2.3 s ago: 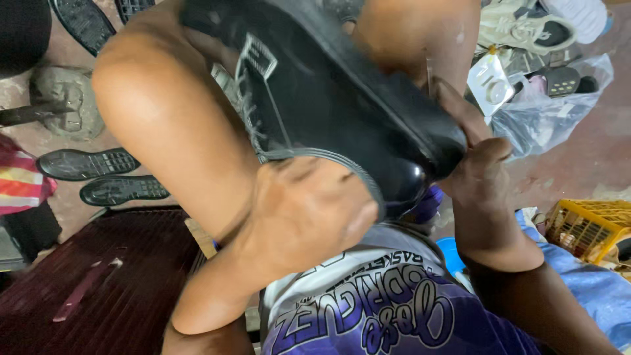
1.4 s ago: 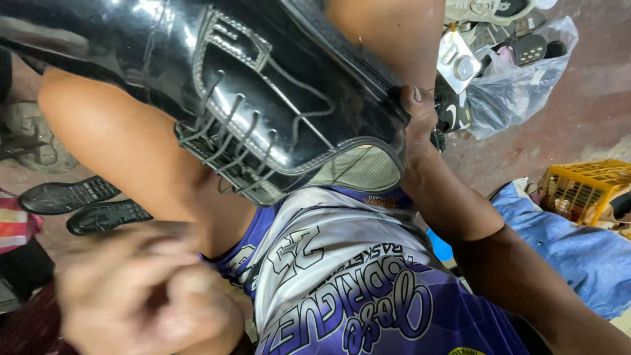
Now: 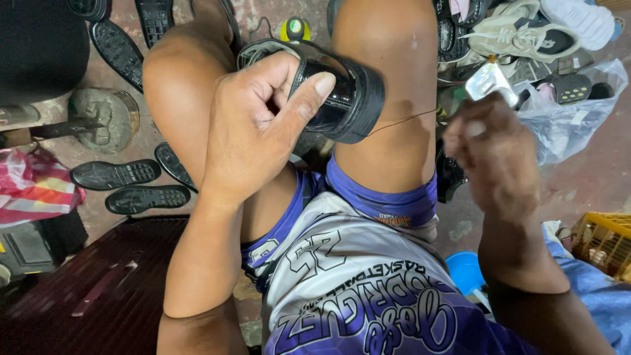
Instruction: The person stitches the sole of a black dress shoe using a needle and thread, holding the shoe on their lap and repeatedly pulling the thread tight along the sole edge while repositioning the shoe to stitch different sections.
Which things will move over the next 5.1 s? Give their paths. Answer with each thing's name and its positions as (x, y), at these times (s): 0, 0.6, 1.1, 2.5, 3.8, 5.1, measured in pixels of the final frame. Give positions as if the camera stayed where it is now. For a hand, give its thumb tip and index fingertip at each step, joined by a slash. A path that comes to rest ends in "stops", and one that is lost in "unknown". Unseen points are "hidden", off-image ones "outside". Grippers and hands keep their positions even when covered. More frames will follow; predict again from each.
black patent dress shoe: (320, 89) (318, 80) (309, 79) (315, 79) (314, 91) (306, 101)
stitching awl needle: (473, 130) (420, 157) (401, 141) (374, 135) (432, 131) (364, 140)
left hand: (322, 82)/(276, 116) (339, 99)/(298, 128) (360, 122)/(326, 140) (341, 132)/(342, 122) (330, 165)/(323, 142) (317, 153)/(305, 157)
right hand: (481, 121)/(457, 131) (404, 145)/(384, 124) (415, 157)/(395, 130) (387, 140)/(386, 134) (406, 125)/(419, 129) (374, 141)/(374, 138)

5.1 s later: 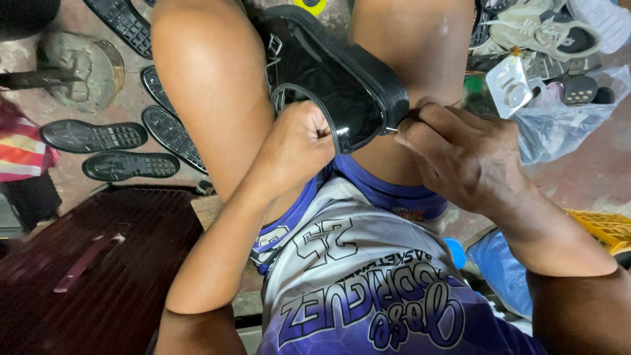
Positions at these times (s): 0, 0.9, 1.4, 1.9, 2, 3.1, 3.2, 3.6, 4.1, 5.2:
black patent dress shoe: (330, 79) (370, 61) (357, 59) (341, 56) (336, 57) (328, 72) (328, 72) (325, 74) (331, 72) (337, 85)
stitching awl needle: (396, 131) hidden hidden hidden hidden (484, 145) (484, 158) (493, 73) hidden (413, 130)
black thread: hidden hidden hidden hidden hidden (409, 143) (412, 148) (400, 110) (390, 133) (398, 136)
left hand: (336, 137)/(323, 141) (368, 111)/(368, 94) unknown

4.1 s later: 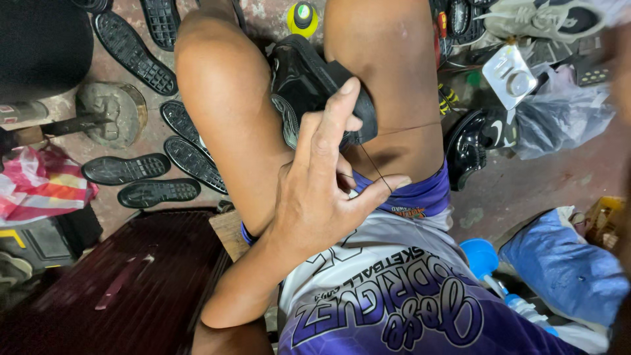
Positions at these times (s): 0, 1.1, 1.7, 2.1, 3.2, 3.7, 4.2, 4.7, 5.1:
black patent dress shoe: (311, 87) (326, 97) (329, 101) (347, 87) (336, 100) (323, 93) (323, 99) (313, 76) (312, 74)
stitching awl needle: hidden (404, 130) (414, 126) (426, 116) hidden hidden (418, 121) (472, 146) (427, 152)
black thread: (385, 135) (391, 137) (246, 154) (252, 143) (251, 150) (241, 158) (237, 155) (416, 86) (416, 86)
left hand: (398, 186)/(345, 82) (304, 133)/(280, 163) (195, 152)/(178, 159) (341, 124)/(328, 124) (344, 142)/(346, 135) (328, 140)/(327, 144) (311, 132)/(332, 115) (341, 107)/(308, 124) (344, 108)/(319, 119)
right hand: (526, 80)/(519, 45) (358, 145)/(372, 89) (368, 145)/(383, 86) (375, 134)/(395, 71) (393, 142)/(401, 152) (367, 118)/(385, 127) (432, 82)/(418, 101) (443, 126)/(429, 108) (407, 139)/(387, 122)

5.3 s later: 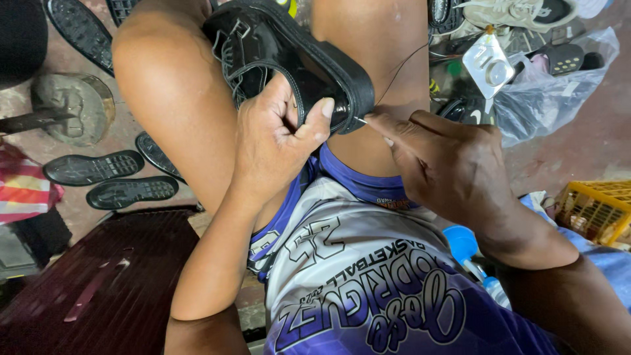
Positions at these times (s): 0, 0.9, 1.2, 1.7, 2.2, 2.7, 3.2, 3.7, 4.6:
black patent dress shoe: (291, 64) (296, 63) (299, 65) (295, 72) (297, 77) (299, 75) (297, 73) (306, 69) (306, 71)
stitching awl needle: (394, 138) (375, 127) (376, 126) (367, 132) (371, 139) (369, 136) (367, 130) (369, 123) (381, 132)
left hand: (329, 105)/(306, 109) (331, 106)/(322, 80) (332, 107)/(319, 79) (333, 113)/(314, 86) (331, 116)/(315, 89) (332, 109)/(316, 85) (324, 103)/(316, 88) (314, 100)/(319, 90) (314, 93)/(316, 98)
right hand: (399, 138)/(374, 113) (411, 141)/(372, 113) (406, 141)/(373, 115) (389, 140)/(367, 121) (408, 153)/(368, 124) (406, 160)/(380, 126) (393, 139)/(372, 123) (381, 125)/(383, 124) (353, 124)/(377, 124)

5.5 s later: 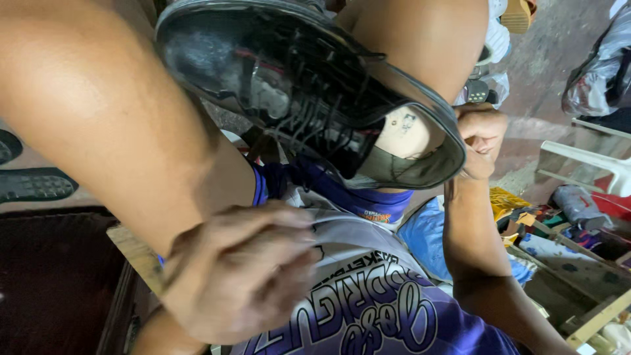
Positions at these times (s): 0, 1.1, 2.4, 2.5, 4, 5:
black patent dress shoe: (311, 94) (297, 94) (289, 93) (290, 92) (295, 102) (329, 99)
stitching awl needle: hidden (393, 142) (360, 143) (359, 143) (439, 143) (408, 160)
black thread: hidden (416, 100) (381, 88) (381, 88) (372, 135) (365, 161)
left hand: (308, 232)/(295, 216) (270, 167)/(275, 165) (309, 140)/(318, 132) (308, 140)/(317, 132) (296, 145)/(296, 146) (352, 177)/(379, 123)
right hand: (451, 140)/(449, 143) (370, 139)/(377, 138) (363, 151)/(366, 143) (361, 150)/(365, 143) (406, 145)/(444, 131) (368, 172)/(377, 158)

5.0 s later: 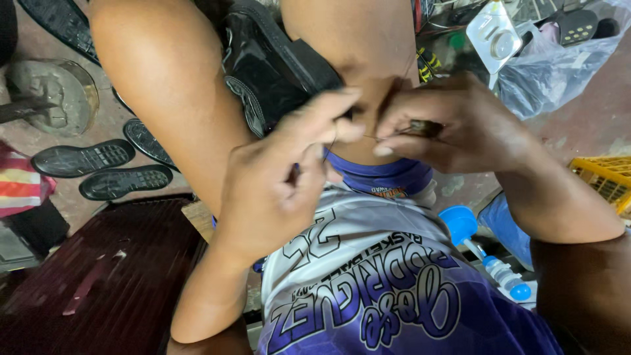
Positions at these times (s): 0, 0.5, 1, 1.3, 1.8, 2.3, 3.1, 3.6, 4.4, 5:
black patent dress shoe: (276, 69) (269, 60) (273, 63) (279, 73) (285, 84) (281, 80) (279, 81) (294, 78) (289, 82) (270, 69)
stitching awl needle: (419, 128) (398, 135) (377, 142) (365, 146) (379, 109) (365, 115) (371, 110) (399, 119) (409, 123) hidden
black thread: (370, 136) (379, 102) (362, 108) (400, 90) (193, 84) (192, 121) (189, 173) (200, 170) stops
left hand: (330, 154)/(334, 86) (372, 163)/(305, 51) (373, 158)/(307, 45) (311, 162)/(273, 112) (299, 123)/(298, 114) (250, 135)/(244, 141) (270, 132)/(277, 109) (307, 120)/(296, 130) (297, 131)/(308, 120) (306, 138)/(300, 136)

